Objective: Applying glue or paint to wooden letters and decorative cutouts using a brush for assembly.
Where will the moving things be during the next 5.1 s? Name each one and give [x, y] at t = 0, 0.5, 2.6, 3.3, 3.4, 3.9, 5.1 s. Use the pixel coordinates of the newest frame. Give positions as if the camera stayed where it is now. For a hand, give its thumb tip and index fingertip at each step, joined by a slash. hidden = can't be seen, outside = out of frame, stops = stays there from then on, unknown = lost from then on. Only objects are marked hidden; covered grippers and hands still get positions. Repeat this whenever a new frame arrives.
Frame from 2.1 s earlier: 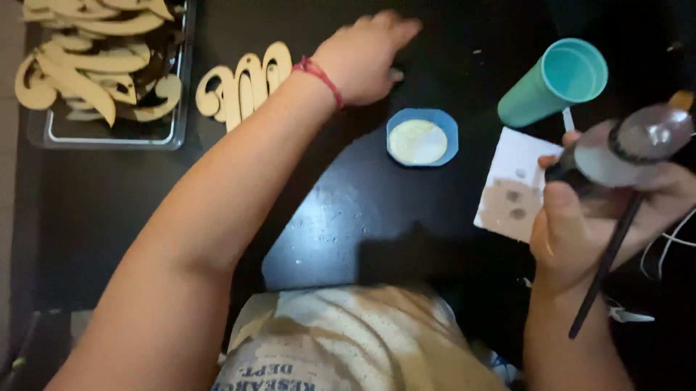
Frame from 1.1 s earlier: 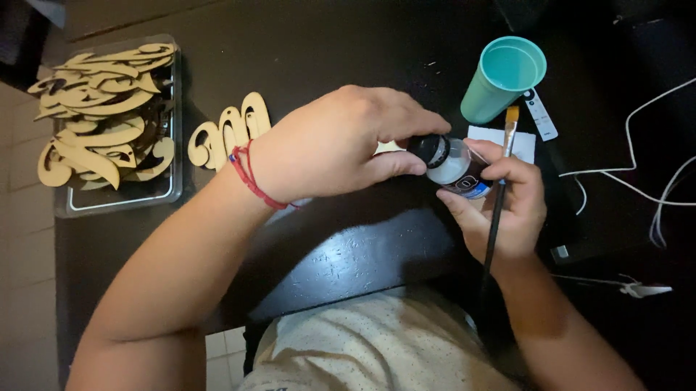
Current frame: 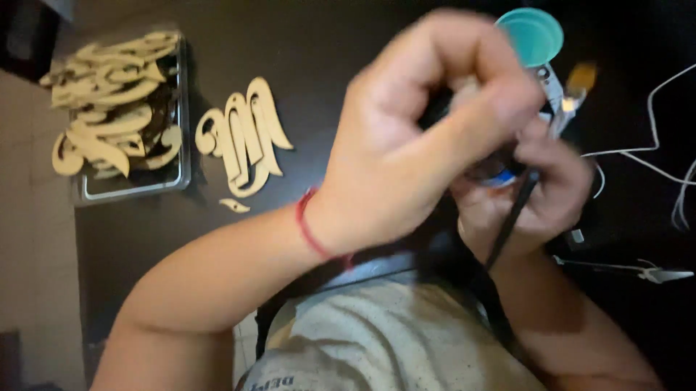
small clear glue bottle with dark label: [493, 165] [483, 47] hidden [313, 82] stops
black bottle cap: [437, 109] [466, 55] hidden hidden hidden hidden hidden
black-handled paintbrush: [529, 182] [554, 138] [436, 204] [388, 212] [370, 221] [403, 194] [462, 84]
small wavy wooden cutout with a hole: [234, 205] [234, 205] [234, 205] [276, 203] [288, 202] [322, 191] [343, 207]
left hand: [516, 93]/[515, 84] [530, 94]/[537, 113] [193, 138]/[185, 155] [262, 196]/[263, 193] [269, 189]/[271, 186] [291, 192]/[304, 192] [331, 192]/[340, 186]
right hand: [449, 169]/[525, 150] [453, 140]/[500, 142] [409, 198]/[397, 199] [353, 219]/[356, 199] [333, 217]/[339, 200] [361, 181]/[376, 171] [429, 112]/[428, 105]

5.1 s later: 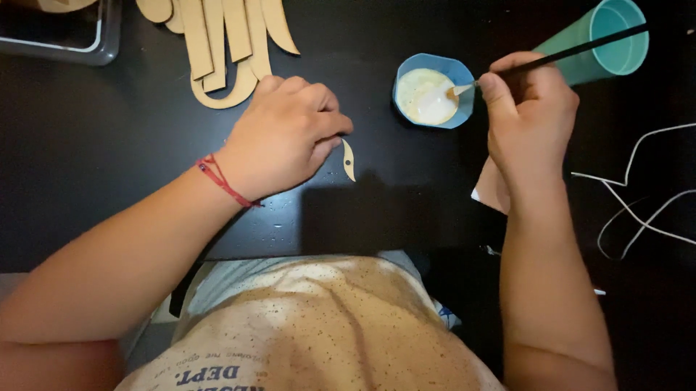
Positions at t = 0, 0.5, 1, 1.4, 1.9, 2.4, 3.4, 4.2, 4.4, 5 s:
black-handled paintbrush: [547, 60] [552, 79] [543, 66] [556, 85] [565, 115] [572, 157] [520, 196] [498, 203] [486, 185] [499, 165]
small wavy wooden cutout with a hole: [348, 161] [359, 152] [358, 142] [359, 143] [367, 130] [403, 127] [369, 122] [368, 118] [367, 119] [372, 134]
left hand: [335, 137]/[347, 133] [347, 130]/[349, 132] [340, 126]/[347, 127] [342, 126]/[348, 126] [349, 110]/[359, 105] [387, 101]/[400, 97] [367, 92]/[373, 93] [358, 80]/[367, 79] [360, 81]/[368, 81] [366, 93]/[376, 92]
right hand: [488, 79]/[493, 70] [523, 69]/[530, 70] [489, 68]/[497, 69] [544, 67]/[544, 78] [580, 110]/[556, 111] [585, 154]/[567, 142] [485, 176]/[490, 166] [455, 190]/[462, 174] [437, 172]/[448, 160] [451, 154]/[453, 138]

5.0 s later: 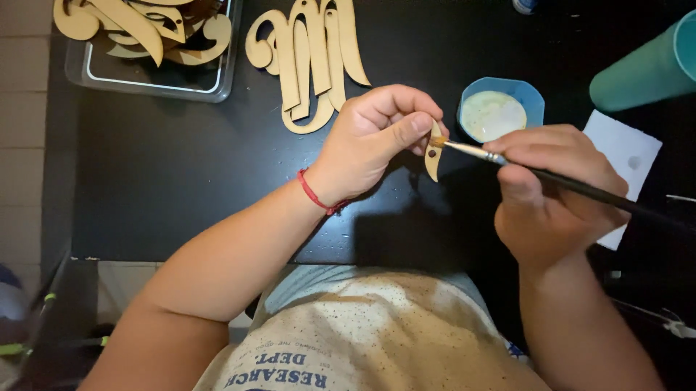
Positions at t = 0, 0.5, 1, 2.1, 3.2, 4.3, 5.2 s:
black-handled paintbrush: [560, 180] [568, 185] [559, 175] [566, 189] [560, 195] [541, 185] [555, 176]
small wavy wooden cutout with a hole: [433, 153] [428, 155] [428, 159] [432, 158] [425, 162] [464, 161] [437, 160]
left hand: [428, 118]/[436, 117] [426, 119]/[437, 120] [427, 120]/[435, 121] [429, 124]/[435, 123] [426, 124]/[435, 128] [432, 149]/[439, 117] [440, 162]/[429, 147]
right hand: [509, 170]/[512, 155] [522, 172]/[523, 157] [517, 158]/[511, 156] [530, 175]/[522, 182] [513, 170]/[497, 163] [485, 159]/[478, 159] [532, 165]/[535, 151]

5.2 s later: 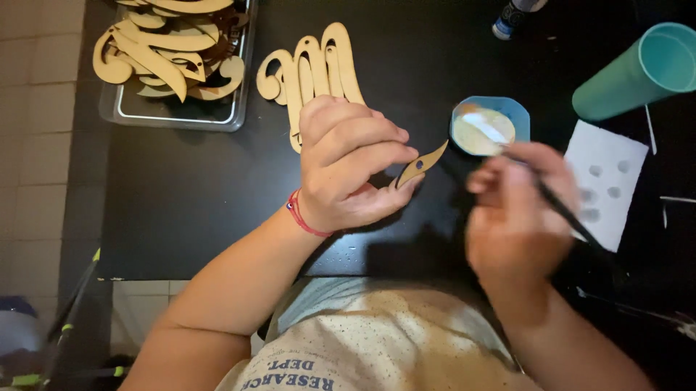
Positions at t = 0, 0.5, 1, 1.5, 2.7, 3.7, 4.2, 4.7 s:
black-handled paintbrush: [533, 177] [531, 212] [541, 243] [552, 253] [600, 205] [556, 232] [508, 253] [534, 210]
small wavy wooden cutout with a hole: [421, 165] [420, 177] [418, 177] [424, 182] [420, 183] [419, 168] [419, 174] [415, 187]
left hand: [424, 166]/[414, 154] [416, 172]/[410, 170] [411, 163]/[408, 170] [419, 174]/[420, 174] [425, 185]/[414, 173] [423, 174]/[411, 161] [414, 165]/[410, 165] [417, 181]/[407, 180]
right hand: [512, 169]/[514, 156] [522, 212]/[510, 196] [522, 233]/[524, 223] [519, 238]/[514, 222] [636, 218]/[598, 208] [541, 216]/[551, 213] [479, 234]/[479, 224] [519, 203]/[518, 197]

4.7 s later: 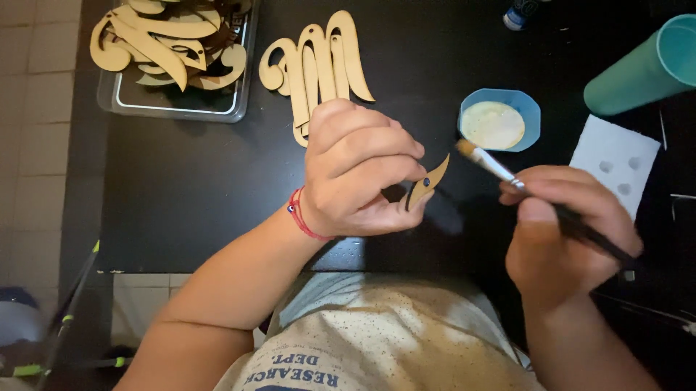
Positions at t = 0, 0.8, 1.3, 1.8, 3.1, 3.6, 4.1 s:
black-handled paintbrush: [549, 206] [553, 201] [397, 51] [361, 2] [384, 18] outside [456, 11]
small wavy wooden cutout with a hole: [427, 181] [326, 101] [308, 38] [316, 40] [312, 40] [313, 41] [343, 68]
left hand: [429, 176]/[418, 174] [320, 105]/[307, 92] [301, 42]/[299, 39] [305, 43]/[297, 52] [300, 37]/[284, 57] [303, 45]/[294, 58] [344, 76]/[334, 68]
right hand: [534, 199]/[532, 192] [536, 189]/[531, 177] [384, 58]/[382, 61] [350, 12]/[353, 17] [351, 21]/[352, 25] [353, 2]/[359, 10] [427, 9]/[434, 9]

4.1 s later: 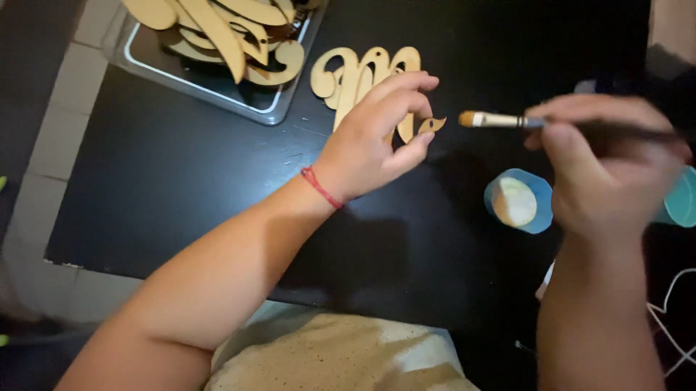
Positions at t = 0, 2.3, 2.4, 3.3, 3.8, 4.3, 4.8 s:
black-handled paintbrush: [576, 127] [632, 233] [639, 230] [454, 91] [453, 108] [447, 115] [455, 123]
small wavy wooden cutout with a hole: [432, 126] [462, 190] [465, 195] [407, 83] stops
left hand: [428, 133]/[425, 124] [460, 197]/[459, 177] [461, 204]/[460, 181] [389, 82]/[386, 79] [386, 76]/[382, 75] stops
right hand: [546, 112]/[553, 114] [679, 239]/[683, 230] [669, 267]/[654, 246] [440, 92]/[442, 97] [436, 108]/[431, 111] [433, 118]/[431, 121] [442, 126]/[441, 133]

